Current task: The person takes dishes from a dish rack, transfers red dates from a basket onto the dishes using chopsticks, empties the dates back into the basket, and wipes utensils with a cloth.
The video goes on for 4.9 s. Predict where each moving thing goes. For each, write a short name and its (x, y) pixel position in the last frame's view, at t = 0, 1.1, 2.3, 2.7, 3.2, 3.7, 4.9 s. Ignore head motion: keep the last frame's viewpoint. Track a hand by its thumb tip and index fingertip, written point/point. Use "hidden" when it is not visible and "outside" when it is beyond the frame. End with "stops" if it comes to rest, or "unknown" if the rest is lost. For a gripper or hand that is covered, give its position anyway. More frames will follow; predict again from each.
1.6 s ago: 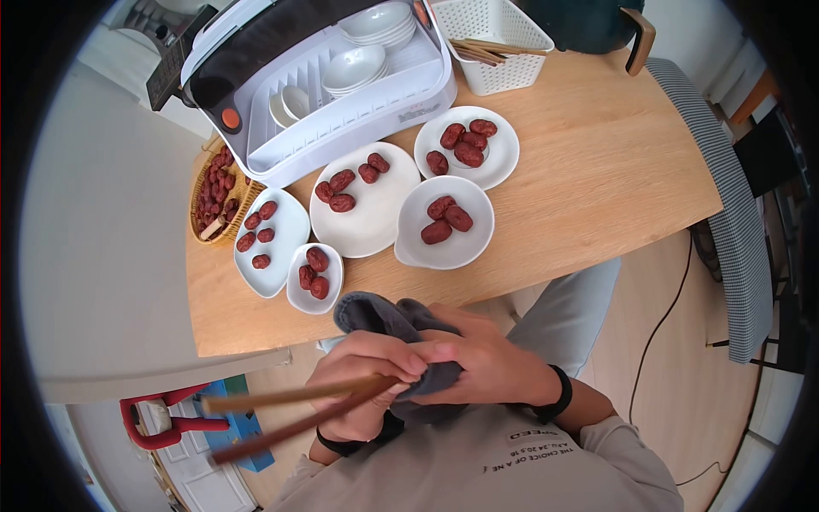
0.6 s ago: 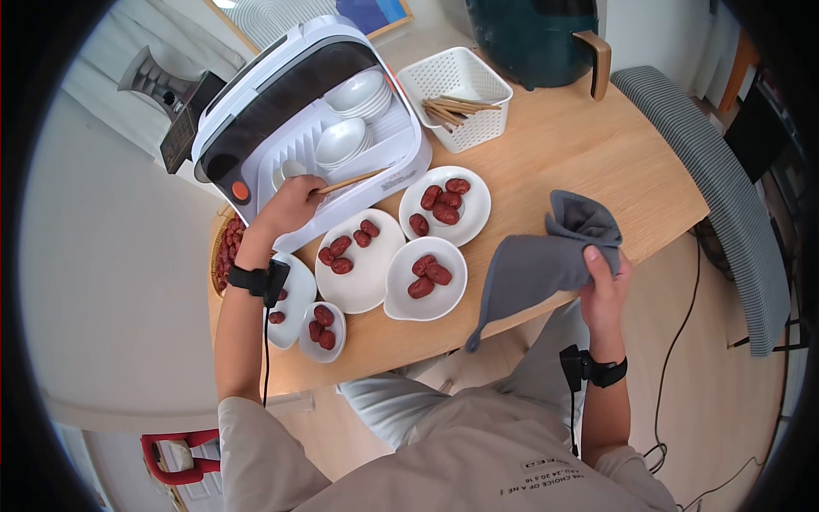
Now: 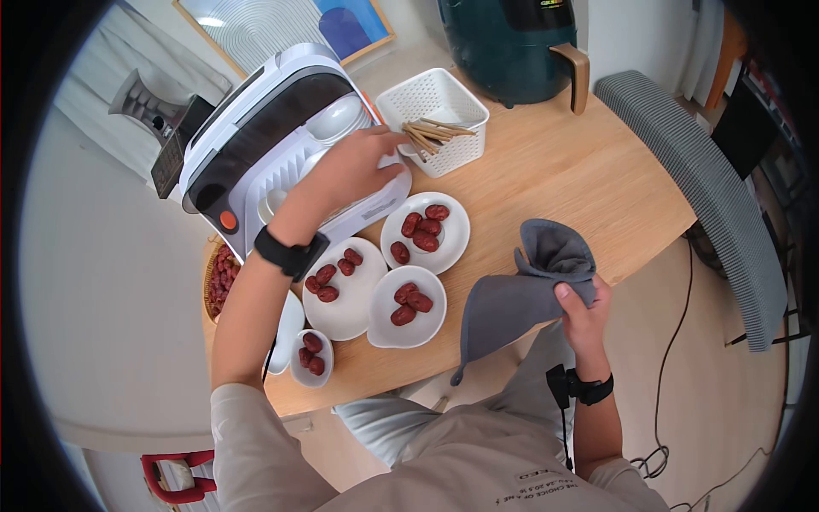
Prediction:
gray cloth: (527, 284) (483, 334) (426, 382) (445, 394) (547, 286) (549, 279) (572, 281)
tan and reddish-brown chopstick pair: hidden (336, 350) (405, 397) (470, 384) (322, 219) (336, 213) hidden
left hand: (397, 163)/(398, 149) (248, 354)/(257, 338) (370, 423)/(379, 410) (424, 426)/(420, 423) (297, 242)/(294, 245) (320, 223)/(323, 210) (272, 139)/(294, 117)
right hand: (557, 285)/(557, 268) (475, 384)/(485, 332) (416, 433)/(411, 395) (481, 383)/(448, 376) (588, 253)/(584, 237) (563, 261)/(565, 242) (604, 265)/(598, 239)

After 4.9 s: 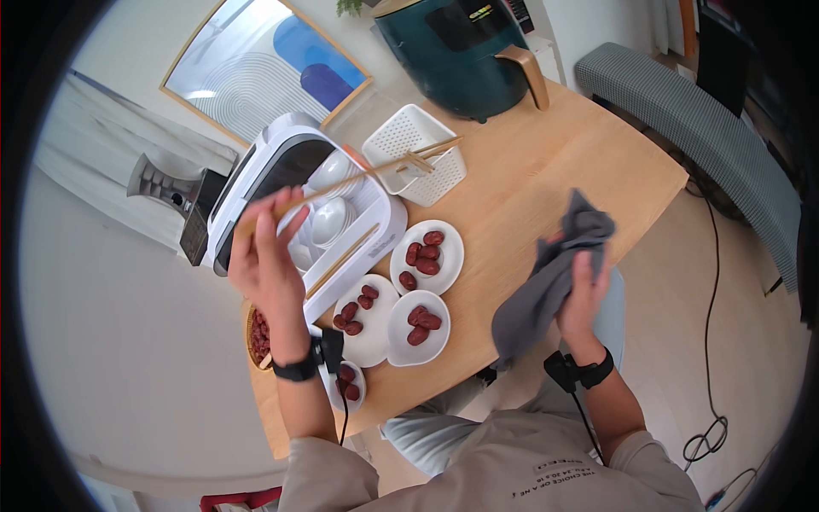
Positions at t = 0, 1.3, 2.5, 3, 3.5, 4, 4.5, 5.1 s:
gray cloth: (553, 275) (415, 382) (567, 264) (569, 262) (579, 270) (411, 443) (331, 405) (564, 243)
light wooden chopsticks: (348, 180) (452, 404) hidden hidden hidden hidden hidden hidden
light wooden chopsticks: hidden hidden hidden (429, 150) (320, 258) (286, 386) (274, 482) (226, 408)
left hand: (264, 217)/(276, 196) (431, 430)/(439, 422) (355, 221)/(357, 216) (416, 160)/(419, 157) (322, 280)/(336, 278) (432, 440)/(439, 428) (283, 473)/(307, 462) (243, 387)/(254, 385)
right hand: (578, 252)/(573, 229) (434, 410)/(417, 372) (585, 250)/(585, 231) (580, 257)/(589, 233) (612, 254)/(611, 229) (447, 378)/(419, 413) (354, 461)/(342, 404) (554, 247)/(563, 223)

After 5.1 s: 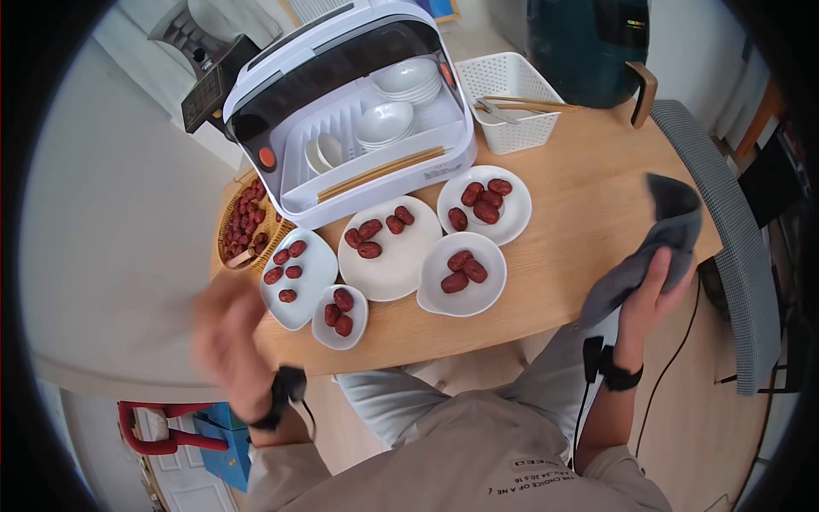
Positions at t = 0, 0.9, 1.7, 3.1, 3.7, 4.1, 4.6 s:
gray cloth: (650, 250) (629, 258) (654, 285) (610, 239) (641, 169) (642, 171) (595, 133)
light wooden chopsticks: hidden (539, 102) (541, 153) (337, 150) hidden hidden hidden
light wooden chopsticks: hidden hidden (524, 102) (524, 102) (524, 102) (539, 96) (465, 87)
left hand: (238, 292)/(252, 291) (522, 102)/(521, 93) (529, 195)/(528, 191) (318, 175)/(323, 167) (461, 138)/(462, 135) (525, 94)/(523, 94) (447, 112)/(450, 111)
right hand: (645, 250)/(651, 233) (631, 245)/(647, 230) (659, 234)/(647, 216) (648, 199)/(627, 195) (652, 129)/(648, 144) (655, 135)/(650, 146) (581, 64)/(545, 29)

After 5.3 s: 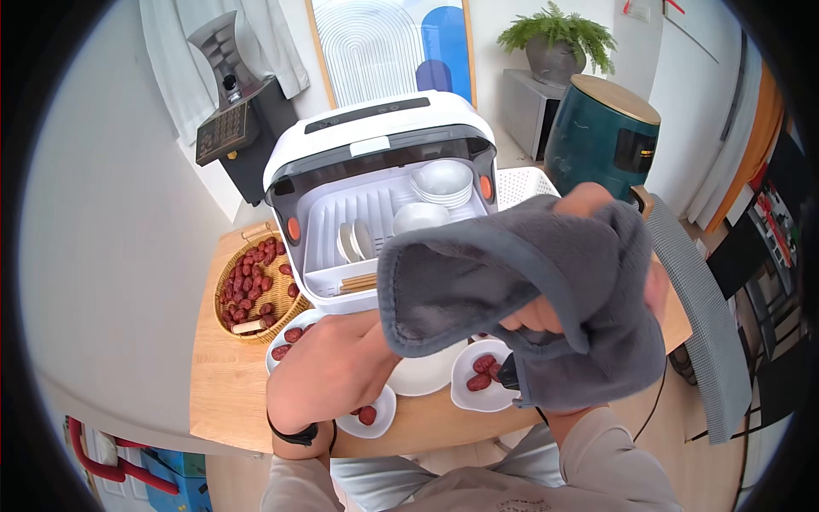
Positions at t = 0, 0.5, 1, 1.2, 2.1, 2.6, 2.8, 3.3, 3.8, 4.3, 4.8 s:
gray cloth: (537, 288) (570, 263) (427, 253) (421, 307) (574, 233) (509, 252) (513, 255) (517, 242) (538, 258) (574, 221) (546, 167)
light wooden chopsticks: hidden hidden (297, 313) (310, 314) (405, 272) (416, 273) (416, 273) (416, 273) hidden hidden hidden
silver table knife: (520, 237) (520, 237) (520, 237) (520, 237) (520, 237) hidden hidden hidden (428, 163) (461, 259) (435, 158)
left hand: (392, 353)/(404, 340) (389, 329)/(405, 312) (289, 305)/(264, 276) (241, 322)/(230, 282) (389, 274)/(385, 262) (382, 274)/(375, 265) (383, 283)/(371, 269) (371, 279)/(371, 267) (391, 252)/(377, 180) (382, 295)/(398, 265) (364, 259)/(383, 243)
right hand: (663, 245)/(570, 241) (680, 251)/(644, 211) (456, 299)/(442, 204) (421, 311)/(418, 242) (591, 201)/(594, 183) (503, 201)/(509, 198) (504, 213)/(500, 201) (518, 207)/(505, 195) (551, 243)/(524, 187) (611, 148)/(582, 116) (579, 203)/(619, 94)

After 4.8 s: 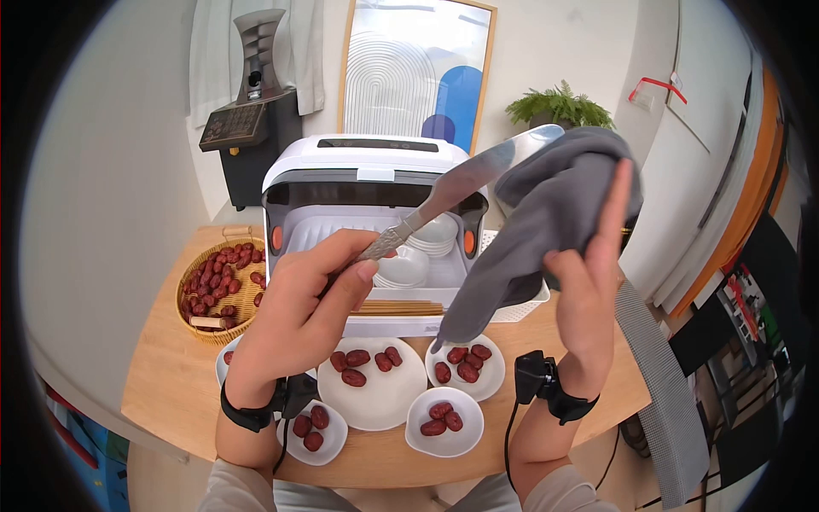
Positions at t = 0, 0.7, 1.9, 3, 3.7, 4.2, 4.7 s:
gray cloth: (544, 218) (450, 263) (431, 243) (540, 278) (537, 252) (440, 283) (476, 249)
silver table knife: (450, 189) (480, 182) (494, 172) (471, 271) (321, 239) (334, 211) (329, 238)
left hand: (364, 267)/(384, 257) (378, 275)/(401, 255) (395, 275)/(410, 252) (412, 304)/(417, 296) (384, 274)/(395, 262) (398, 271)/(392, 245) (299, 213)/(338, 233)
right hand: (568, 252)/(616, 164) (454, 267)/(486, 152) (450, 226)/(447, 207) (543, 217)/(546, 195) (541, 213)/(547, 190) (443, 286)/(431, 255) (484, 242)/(475, 220)

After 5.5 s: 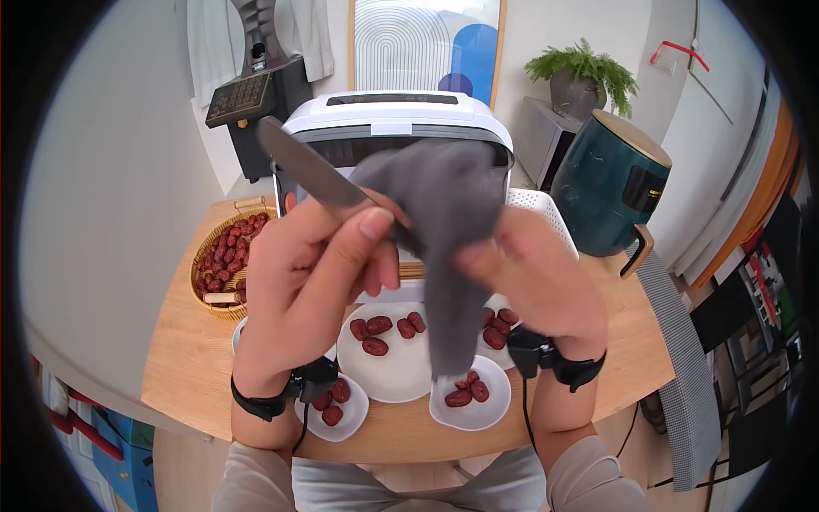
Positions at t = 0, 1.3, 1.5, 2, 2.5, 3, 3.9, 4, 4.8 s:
gray cloth: (445, 224) (617, 205) (621, 210) (623, 212) (633, 222) (685, 278) (684, 255) (670, 243) (407, 285)
silver table knife: (356, 202) (373, 217) (388, 220) (414, 264) (435, 277) (435, 277) (435, 277) (435, 277) hidden
silver fork: hidden (519, 242) (519, 242) (519, 242) (519, 242) (519, 242) (522, 194) (481, 217) (341, 250)
left hand: (367, 220)/(394, 222) (362, 227)/(352, 231) (375, 236)/(370, 231) (386, 271)/(388, 263) (391, 265)/(413, 245) (526, 249)/(539, 246) (549, 158)/(547, 192) (480, 157)/(496, 204) (303, 253)/(346, 253)
right hand: (455, 241)/(444, 218) (662, 168)/(652, 167) (672, 169)/(659, 165) (671, 172)/(660, 170) (686, 182)/(672, 177) (749, 247)/(735, 229) (722, 205)/(704, 198) (704, 193)/(683, 181) (419, 295)/(415, 254)

